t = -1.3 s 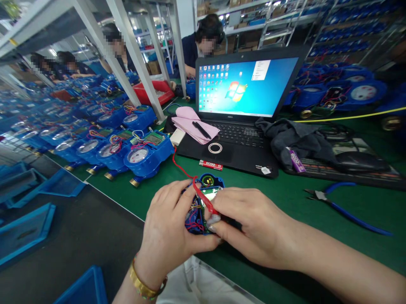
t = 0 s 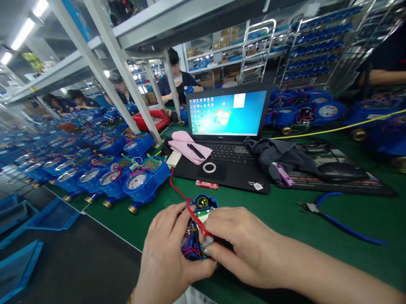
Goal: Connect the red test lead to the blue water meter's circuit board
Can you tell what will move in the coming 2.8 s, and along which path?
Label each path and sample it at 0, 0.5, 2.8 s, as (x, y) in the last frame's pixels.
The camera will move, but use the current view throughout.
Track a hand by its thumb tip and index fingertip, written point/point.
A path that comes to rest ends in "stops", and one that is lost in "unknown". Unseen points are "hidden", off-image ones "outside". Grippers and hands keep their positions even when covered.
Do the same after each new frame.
red test lead: (195, 218) (194, 217) (229, 193)
blue water meter with exposed circuit board: (198, 228) (197, 228) (218, 230)
left hand: (198, 251)/(195, 211) (196, 250)/(195, 211) (209, 244)/(203, 211)
right hand: (208, 245)/(214, 252) (208, 245)/(211, 251) (231, 288)/(223, 201)

